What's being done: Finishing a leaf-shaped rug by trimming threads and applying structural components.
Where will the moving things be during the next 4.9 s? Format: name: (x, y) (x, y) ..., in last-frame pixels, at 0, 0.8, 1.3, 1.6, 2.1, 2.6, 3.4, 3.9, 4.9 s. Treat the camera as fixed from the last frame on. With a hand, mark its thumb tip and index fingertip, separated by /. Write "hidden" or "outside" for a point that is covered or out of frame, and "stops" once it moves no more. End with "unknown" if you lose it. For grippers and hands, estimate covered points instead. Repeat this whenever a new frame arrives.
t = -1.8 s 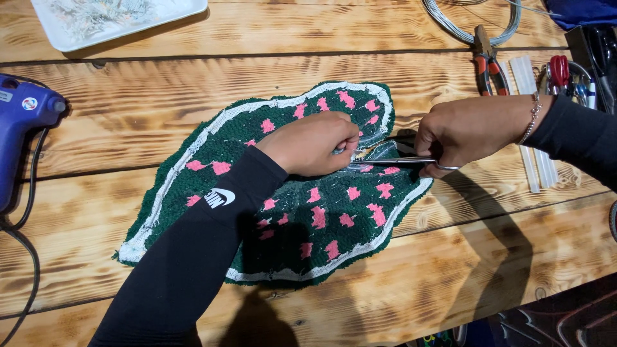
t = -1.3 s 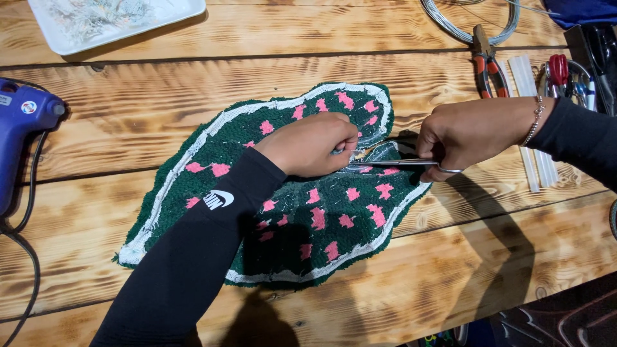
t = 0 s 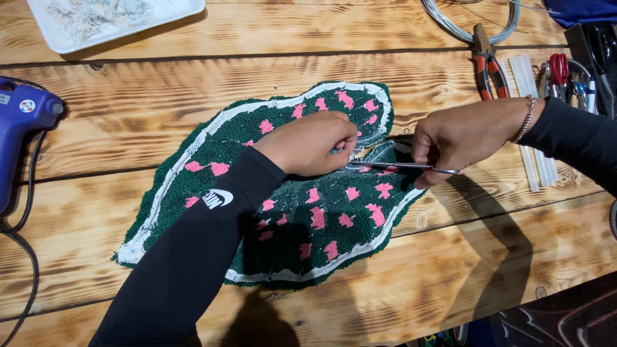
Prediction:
green leaf-shaped rug with pink spots: (280, 188) (278, 188) (278, 187) (279, 187) (280, 187) (279, 187) (279, 188) (280, 187) (288, 207)
small white thread scrap: hidden hidden hidden hidden hidden hidden (353, 153) (352, 152) (356, 140)
right hand: (417, 193)/(451, 177) (416, 191)/(454, 177) (413, 194)/(452, 184) (415, 191)/(449, 182) (414, 195)/(445, 187) (413, 195)/(450, 182) (409, 199)/(445, 193) (408, 204)/(443, 202) (417, 200)/(447, 191)

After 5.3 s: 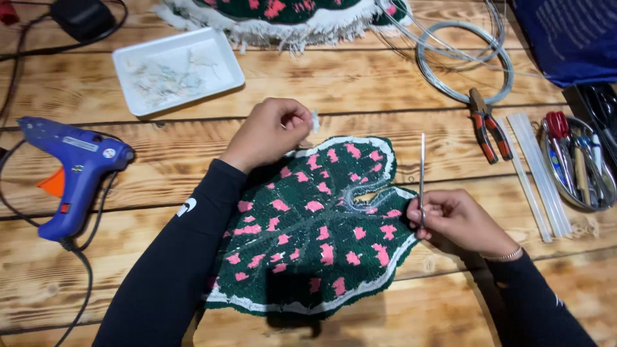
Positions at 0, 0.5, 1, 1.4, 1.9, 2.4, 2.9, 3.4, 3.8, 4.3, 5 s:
small steel scissors: (422, 183) (426, 184) (432, 169) (431, 146) stops
left hand: (309, 124)/(308, 127) (199, 71)/(196, 76) (322, 156)/(297, 151) (325, 161)/(294, 154) (325, 157)/(294, 151) (325, 158)/(295, 153) (326, 158)/(296, 153) (327, 157)/(296, 152) (328, 156)/(298, 152) (329, 157)/(299, 152) (319, 161)/(296, 147)
right hand: (416, 214)/(409, 217) (415, 211)/(404, 208) (434, 189)/(441, 184) (388, 194)/(388, 185) (343, 200)/(350, 200) (353, 202)/(357, 200) (361, 201)/(359, 200) (358, 200)/(365, 200) (371, 183)/(373, 182) (378, 168)/(385, 171) (248, 59)/(254, 74)

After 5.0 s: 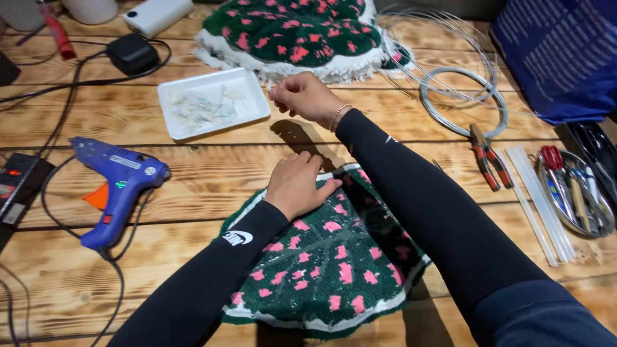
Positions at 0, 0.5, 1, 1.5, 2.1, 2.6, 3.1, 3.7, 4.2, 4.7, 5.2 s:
green leaf-shaped rug with pink spots: (323, 253) (327, 256) (337, 246) (338, 248) (333, 249) (334, 248) (333, 243) (331, 242) stops
small steel scissors: (438, 167) (438, 167) (438, 167) (438, 167) (438, 167) (438, 167) (438, 167) (438, 167) (468, 173) (469, 171) (474, 167)
left hand: (337, 183)/(315, 170) (320, 165)/(305, 162) (366, 173)/(356, 158) (385, 187)/(372, 159) (383, 188)/(373, 158) (384, 188)/(374, 159) (386, 214)/(389, 203) (391, 204)/(385, 203) (389, 199)/(384, 197) (392, 187)/(389, 180) (399, 190)/(396, 185)
right hand: (273, 91)/(277, 104) (265, 98)/(266, 98) (366, 144)/(363, 141) (399, 214)/(400, 207) (407, 231)/(385, 210) (421, 196)/(418, 194) (417, 184)/(411, 186) (418, 178)/(416, 174) (465, 196)/(474, 190) (459, 192)/(463, 194) (442, 196)/(440, 192)

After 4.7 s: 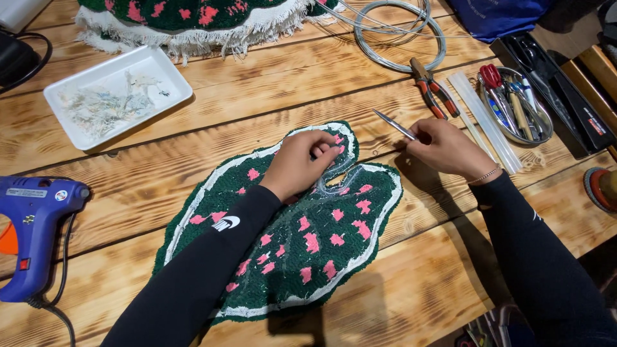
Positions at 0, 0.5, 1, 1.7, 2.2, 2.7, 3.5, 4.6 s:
small steel scissors: (397, 126) (385, 127) (391, 153) (379, 185) (378, 184) (379, 183) (410, 155) (408, 149)
left hand: (338, 154)/(335, 147) (344, 156)/(341, 151) (334, 176)/(335, 169) (334, 170)/(332, 167) (334, 170)/(331, 167) (334, 170)/(332, 166) (176, 85)/(176, 87) (265, 171)/(262, 163)
right hand: (406, 144)/(411, 145) (387, 153)/(386, 149) (415, 174)/(394, 174) (402, 194)/(404, 213) (400, 186)/(402, 209) (401, 184)/(403, 205) (409, 174)/(411, 187) (412, 161)/(422, 151)

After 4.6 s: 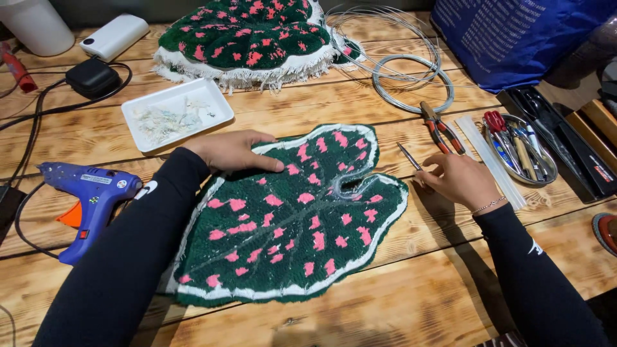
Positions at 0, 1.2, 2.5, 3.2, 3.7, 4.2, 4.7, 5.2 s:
green leaf-shaped rug with pink spots: (289, 218) (301, 179) (301, 176) (251, 219) (211, 219) (222, 225) (253, 236) (256, 245)
left hand: (283, 168)/(281, 164) (282, 132)/(258, 119) (278, 131)/(285, 123) (222, 175)/(228, 167) (152, 191)/(161, 179) (165, 192)/(174, 181) (224, 184)/(217, 186) (261, 174)/(246, 164)
right hand: (418, 175)/(428, 168) (389, 176)/(379, 164) (406, 131)/(398, 139) (240, 70)/(249, 90) (205, 40)/(211, 60) (241, 82)/(237, 98) (288, 119)/(284, 128) (292, 139)/(289, 145)

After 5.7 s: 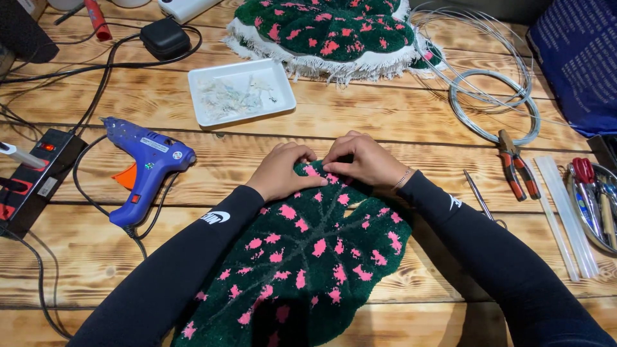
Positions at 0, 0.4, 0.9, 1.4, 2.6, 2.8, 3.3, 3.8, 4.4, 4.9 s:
right hand: (328, 172)/(325, 166) (343, 183)/(346, 180) (334, 168)/(334, 168) (339, 163)/(340, 166) (354, 155)/(356, 154) (349, 159)/(352, 156) (356, 156)/(359, 154) (372, 164)/(371, 163) (374, 167)/(378, 168) (374, 162)/(377, 159)

